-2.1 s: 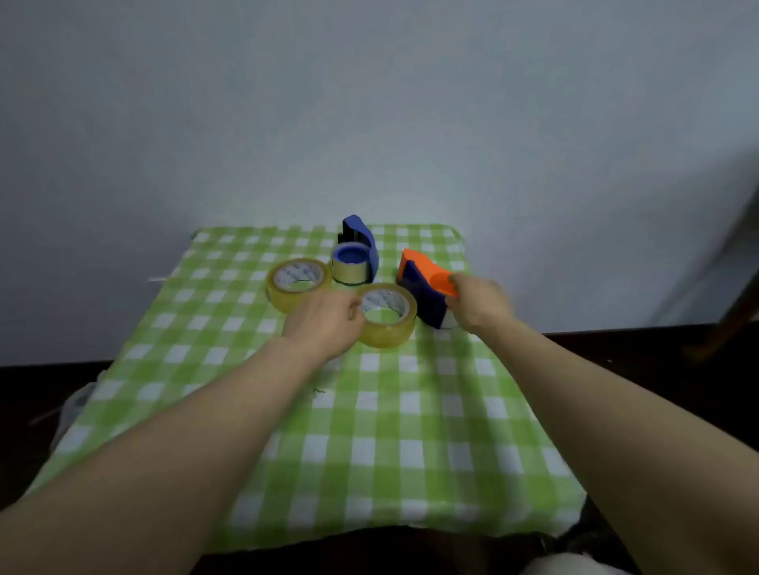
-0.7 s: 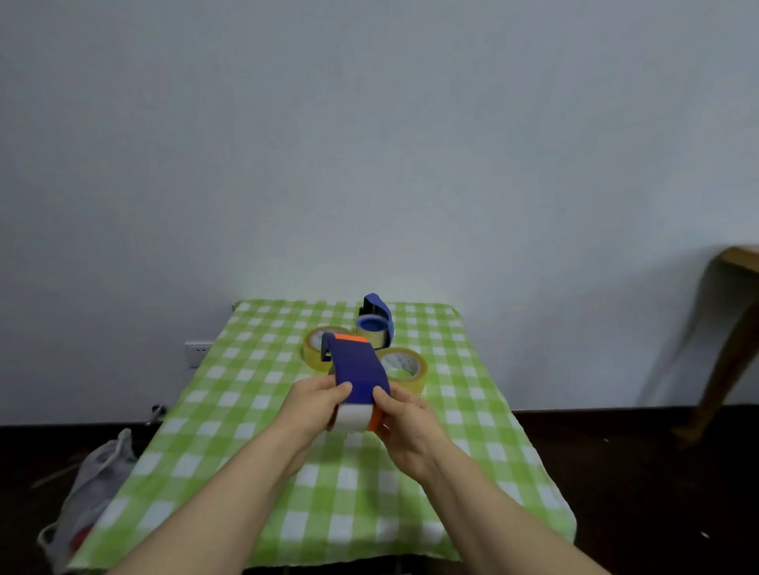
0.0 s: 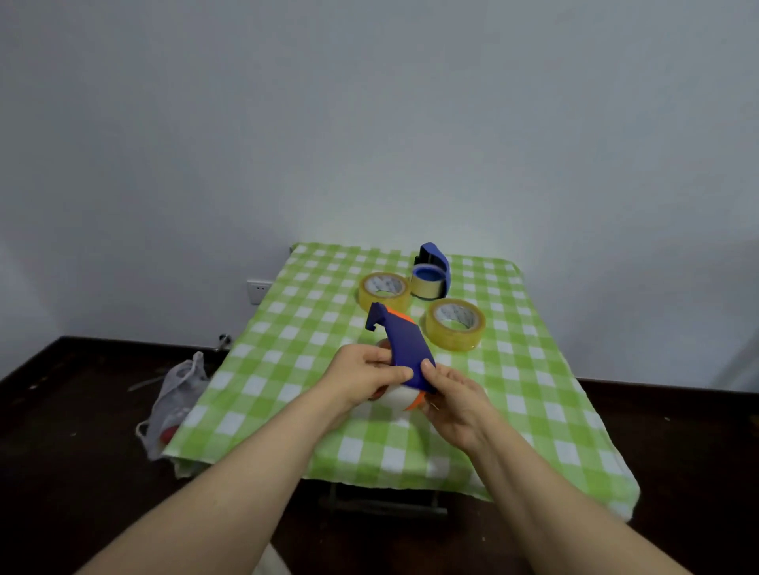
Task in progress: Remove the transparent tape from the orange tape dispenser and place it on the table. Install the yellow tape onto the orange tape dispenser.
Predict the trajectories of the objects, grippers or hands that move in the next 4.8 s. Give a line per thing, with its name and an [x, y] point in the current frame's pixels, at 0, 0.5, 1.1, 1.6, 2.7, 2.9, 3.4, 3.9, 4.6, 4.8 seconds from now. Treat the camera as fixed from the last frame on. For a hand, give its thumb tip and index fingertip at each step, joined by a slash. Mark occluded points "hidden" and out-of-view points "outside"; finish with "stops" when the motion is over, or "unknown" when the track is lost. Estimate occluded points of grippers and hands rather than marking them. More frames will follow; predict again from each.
orange and blue tape dispenser: [407, 350] [394, 359] [407, 358] [403, 363] [403, 364] [403, 363] [410, 339] [404, 334] [415, 361] [416, 371]
transparent tape roll: [400, 397] [383, 381] [392, 378] [390, 380] [319, 375] [315, 375] stops
yellow tape roll: [455, 324] [455, 324] [455, 324] [455, 324] [455, 324] [455, 324] [455, 324] [453, 324] [478, 326] [488, 342]
left hand: [407, 377]/[409, 367] [391, 400]/[393, 388] [409, 401]/[406, 348] [401, 415]/[376, 328] [343, 381]/[309, 351] [339, 385]/[304, 353] [409, 341]/[408, 353] [395, 332]/[387, 341] [397, 352]/[394, 376] [406, 374]/[388, 386]
right hand: [418, 365]/[421, 373] [404, 358]/[396, 374] [402, 379]/[402, 387] [414, 374]/[409, 378] [424, 357]/[423, 371] [424, 359]/[422, 371] [433, 343]/[422, 354] [478, 337]/[466, 309] [477, 331]/[475, 326] [483, 329]/[482, 330]

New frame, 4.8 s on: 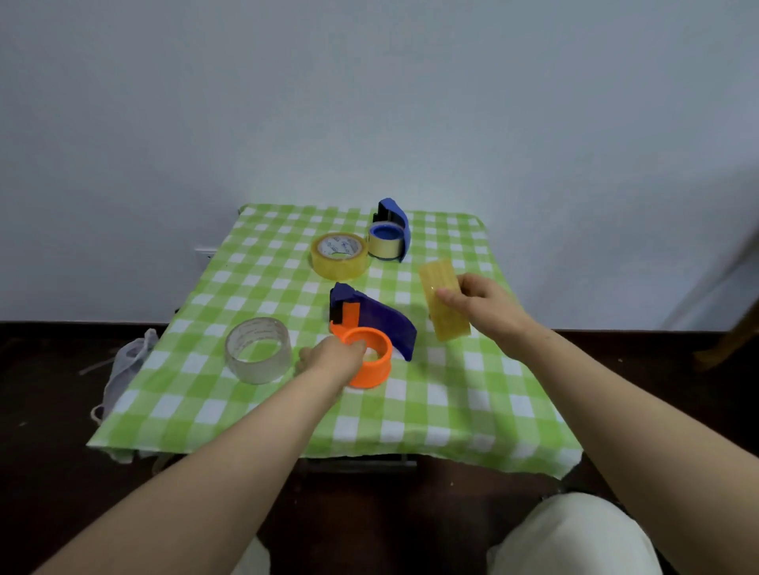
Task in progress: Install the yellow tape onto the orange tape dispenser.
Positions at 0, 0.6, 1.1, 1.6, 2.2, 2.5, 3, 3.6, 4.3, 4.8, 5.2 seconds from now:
orange and blue tape dispenser: [369, 336] [350, 347] [350, 347] [350, 347] [350, 347] [350, 347] [360, 335] [371, 339] [366, 337] [358, 310] [346, 317]
yellow tape roll: [444, 300] [410, 328] [405, 330] [381, 345] [323, 354] [335, 349] [352, 355] [371, 349] [374, 362] [362, 333] [359, 351]
left hand: [359, 340]/[341, 352] [402, 312]/[412, 324] [396, 344]/[414, 317] [316, 337]/[324, 341] [307, 351]/[310, 346] [319, 344]/[323, 341] [341, 335]/[348, 341] [356, 331]/[352, 338] [342, 337]/[331, 358] [351, 316]/[355, 331] [346, 297]/[361, 314]
right hand: [435, 287]/[436, 288] [404, 371]/[404, 328] [399, 369]/[400, 323] [386, 388]/[351, 345] [346, 363]/[321, 336] [369, 326]/[387, 318] [402, 313]/[394, 308] [409, 318]/[404, 318] [378, 352]/[374, 335] [362, 366]/[363, 349] [370, 396]/[358, 368]

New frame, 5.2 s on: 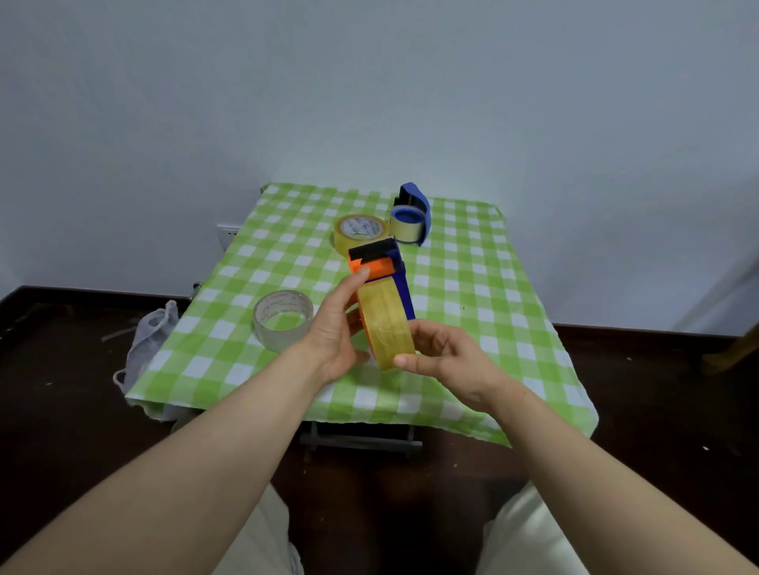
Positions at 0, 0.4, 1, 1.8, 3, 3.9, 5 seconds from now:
orange and blue tape dispenser: [382, 285] [385, 282] [384, 296] [398, 313] [423, 312] [418, 319] [414, 312]
yellow tape roll: [385, 322] [401, 309] [403, 331] [396, 328] [399, 329] [390, 342] [391, 354]
left hand: [376, 270]/[386, 290] [387, 272]/[402, 293] [424, 357]/[371, 281] [393, 314]/[402, 331] [390, 311]/[403, 320] [377, 305]/[378, 331] [381, 328]/[409, 338]
right hand: [393, 365]/[384, 338] [403, 342]/[392, 318] [411, 318]/[386, 319] [404, 315]/[385, 312] [402, 331]/[412, 315] [399, 339]/[416, 320] [404, 342]/[414, 314]

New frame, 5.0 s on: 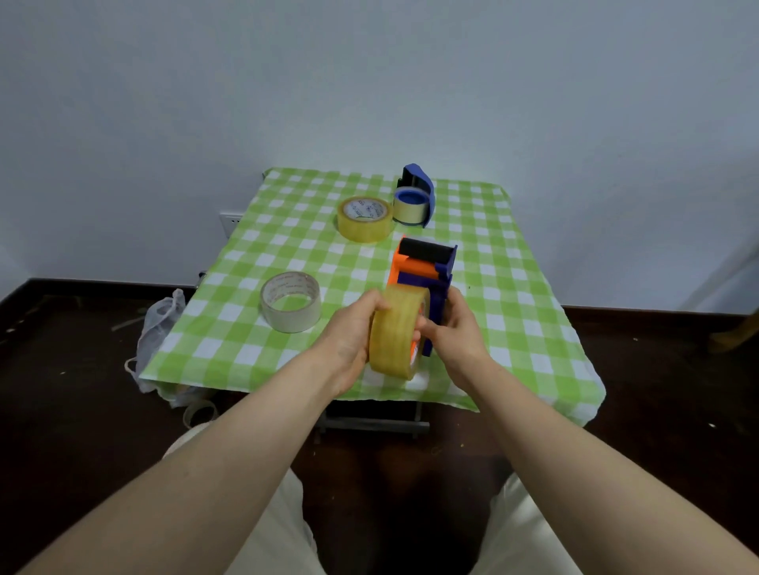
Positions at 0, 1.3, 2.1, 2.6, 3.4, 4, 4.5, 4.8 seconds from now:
orange and blue tape dispenser: [421, 286] [425, 296] [412, 309] [408, 303] [409, 303] [413, 297] [416, 296] [423, 296]
yellow tape roll: [398, 331] [409, 341] [412, 345] [412, 346] [411, 347] [410, 344] [410, 343] [416, 342]
left hand: [388, 304]/[416, 314] [419, 325]/[428, 325] [427, 323]/[430, 327] [431, 323]/[434, 329] [428, 323]/[432, 331] [425, 325]/[431, 331] [423, 325]/[430, 331] [410, 318]/[435, 319]
right hand: [411, 319]/[421, 291] [469, 290]/[465, 268] [410, 293]/[421, 282] [416, 299]/[433, 299] [421, 294]/[432, 297] [417, 293]/[427, 299] [442, 273]/[436, 279] [403, 344]/[426, 343]

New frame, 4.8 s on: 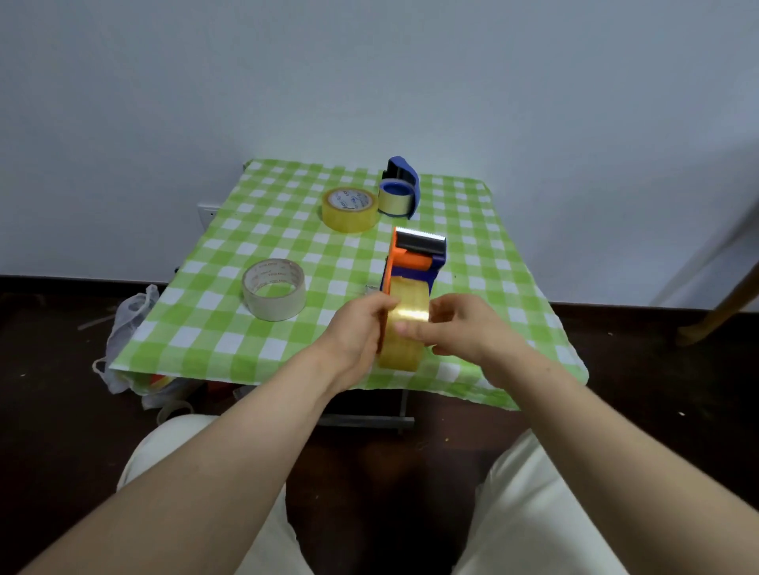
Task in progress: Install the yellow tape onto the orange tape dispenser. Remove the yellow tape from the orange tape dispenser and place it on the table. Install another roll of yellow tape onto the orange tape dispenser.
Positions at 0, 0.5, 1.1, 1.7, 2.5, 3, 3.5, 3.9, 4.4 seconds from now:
orange and blue tape dispenser: [413, 277] [406, 262] [386, 261] [378, 259] [419, 235] [400, 240] [409, 263] [402, 267] [404, 265]
yellow tape roll: [406, 324] [432, 304] [476, 319] [473, 287] [423, 302] [412, 294] [408, 308] stops
left hand: [399, 300]/[423, 302] [408, 279]/[409, 292] [385, 274]/[393, 282] [363, 269]/[380, 272] [434, 302]/[422, 275] [416, 289]/[418, 283] [422, 312]/[425, 294] [411, 305]/[422, 297] [415, 310]/[420, 296]
right hand: [393, 324]/[415, 325] [410, 329]/[430, 299] [513, 342]/[481, 325] [507, 278]/[488, 261] [465, 255]/[457, 248] [422, 294]/[408, 282] [419, 293]/[412, 293] [413, 312]/[415, 290] [411, 279]/[412, 271]

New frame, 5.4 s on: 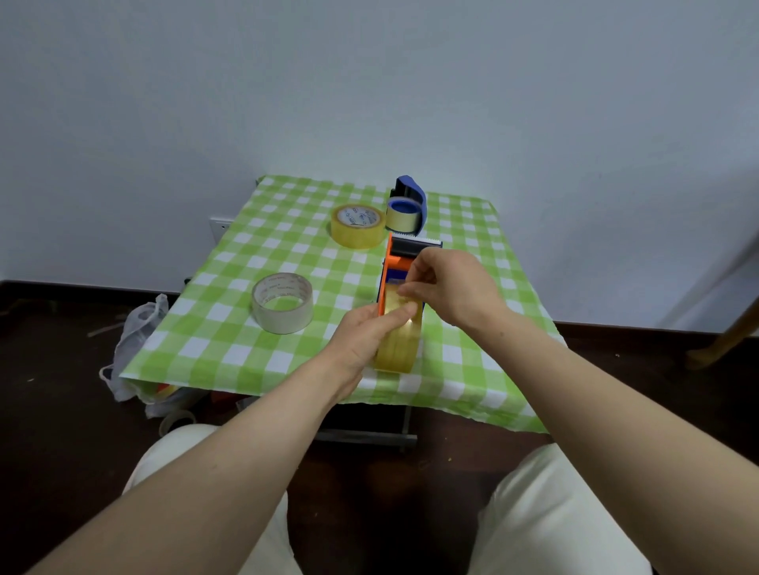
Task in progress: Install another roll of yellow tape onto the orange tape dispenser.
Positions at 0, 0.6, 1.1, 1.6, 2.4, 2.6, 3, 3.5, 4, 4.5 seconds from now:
orange and blue tape dispenser: [398, 281] [402, 276] [428, 290] [427, 288] [418, 275] [417, 275] [424, 277] [435, 280] [444, 293] [448, 295]
yellow tape roll: [401, 327] [398, 321] [406, 329] [408, 329] [422, 326] [422, 326] [420, 328] [417, 328] stops
left hand: [417, 313]/[417, 315] [410, 303]/[415, 313] [422, 286]/[424, 319] [427, 298]/[429, 315] [448, 312]/[433, 317] [447, 309]/[428, 319] [441, 299]/[428, 321] [442, 325]/[436, 323] [432, 282]/[432, 327] [438, 283]/[430, 319]
right hand: [398, 286]/[409, 284] [403, 264]/[403, 266] [437, 255]/[432, 257] [428, 247]/[433, 249] [439, 258]/[457, 260] [438, 254]/[453, 255] [441, 242]/[450, 248] [443, 227]/[453, 238] [466, 221]/[473, 233] [478, 215]/[485, 228]

